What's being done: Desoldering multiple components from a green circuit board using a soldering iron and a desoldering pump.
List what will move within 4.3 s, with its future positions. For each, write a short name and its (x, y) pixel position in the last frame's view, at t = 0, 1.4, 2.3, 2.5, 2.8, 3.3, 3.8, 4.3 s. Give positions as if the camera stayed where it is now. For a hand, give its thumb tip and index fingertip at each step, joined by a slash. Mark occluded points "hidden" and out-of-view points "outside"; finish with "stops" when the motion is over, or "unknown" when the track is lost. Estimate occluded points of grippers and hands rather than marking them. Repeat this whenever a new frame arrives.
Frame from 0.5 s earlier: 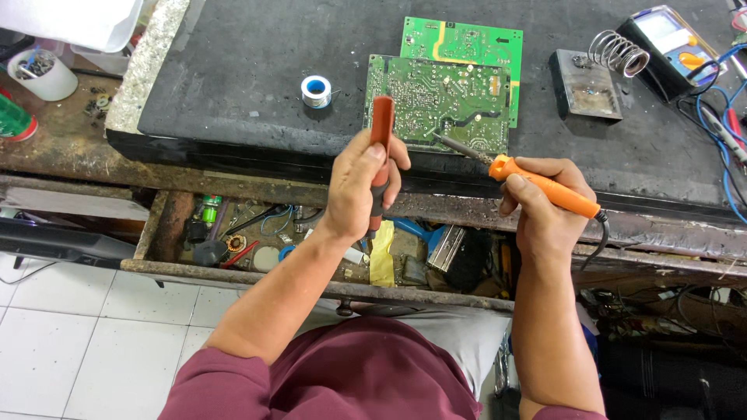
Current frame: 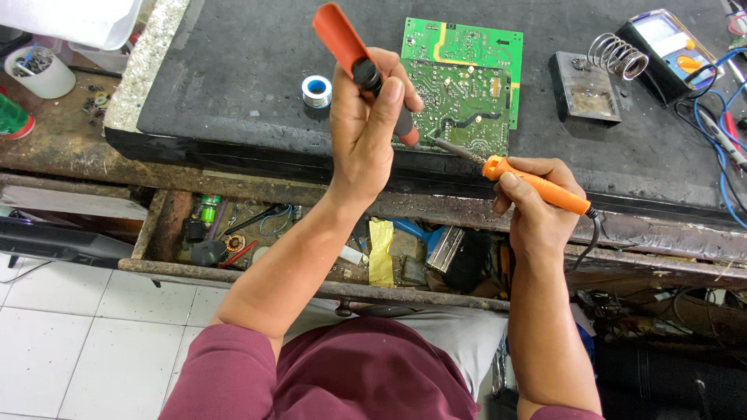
orange soldering iron: (515, 176) (511, 175) (510, 175) (514, 176) (571, 178) (514, 180) (509, 179) (503, 179)
red and black desoldering pump: (370, 79) (388, 67) (394, 57) (413, 62) (476, 119) (368, 168) (371, 72) (385, 63)
left hand: (394, 83)/(396, 75) (411, 76)/(412, 58) (415, 61)/(419, 48) (432, 77)/(436, 65) (472, 147)/(477, 145) (368, 145)/(390, 161) (395, 77)/(395, 58) (408, 69)/(409, 52)
right hand: (506, 176)/(510, 168) (497, 181)/(506, 169) (500, 180)/(507, 168) (501, 177)/(511, 167) (569, 187)/(581, 177) (508, 180)/(519, 167) (504, 180)/(509, 173) (495, 183)/(505, 172)

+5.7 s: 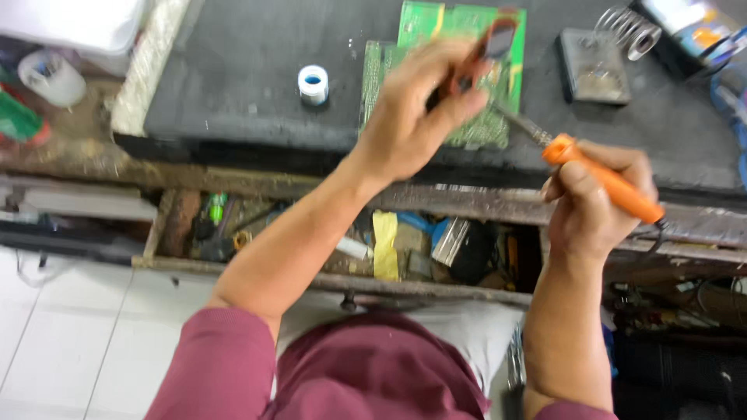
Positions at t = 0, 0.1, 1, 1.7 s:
orange soldering iron: (577, 160) (566, 164) (518, 155) (504, 157)
red and black desoldering pump: (481, 58) (460, 121) (346, 80) (372, 44)
left hand: (484, 96)/(487, 75) (465, 143)/(468, 136) (370, 90)/(381, 78) (392, 46)/(396, 29)
right hand: (572, 168)/(584, 160) (556, 169)/(569, 159) (512, 152)/(516, 147) (493, 159)/(504, 151)

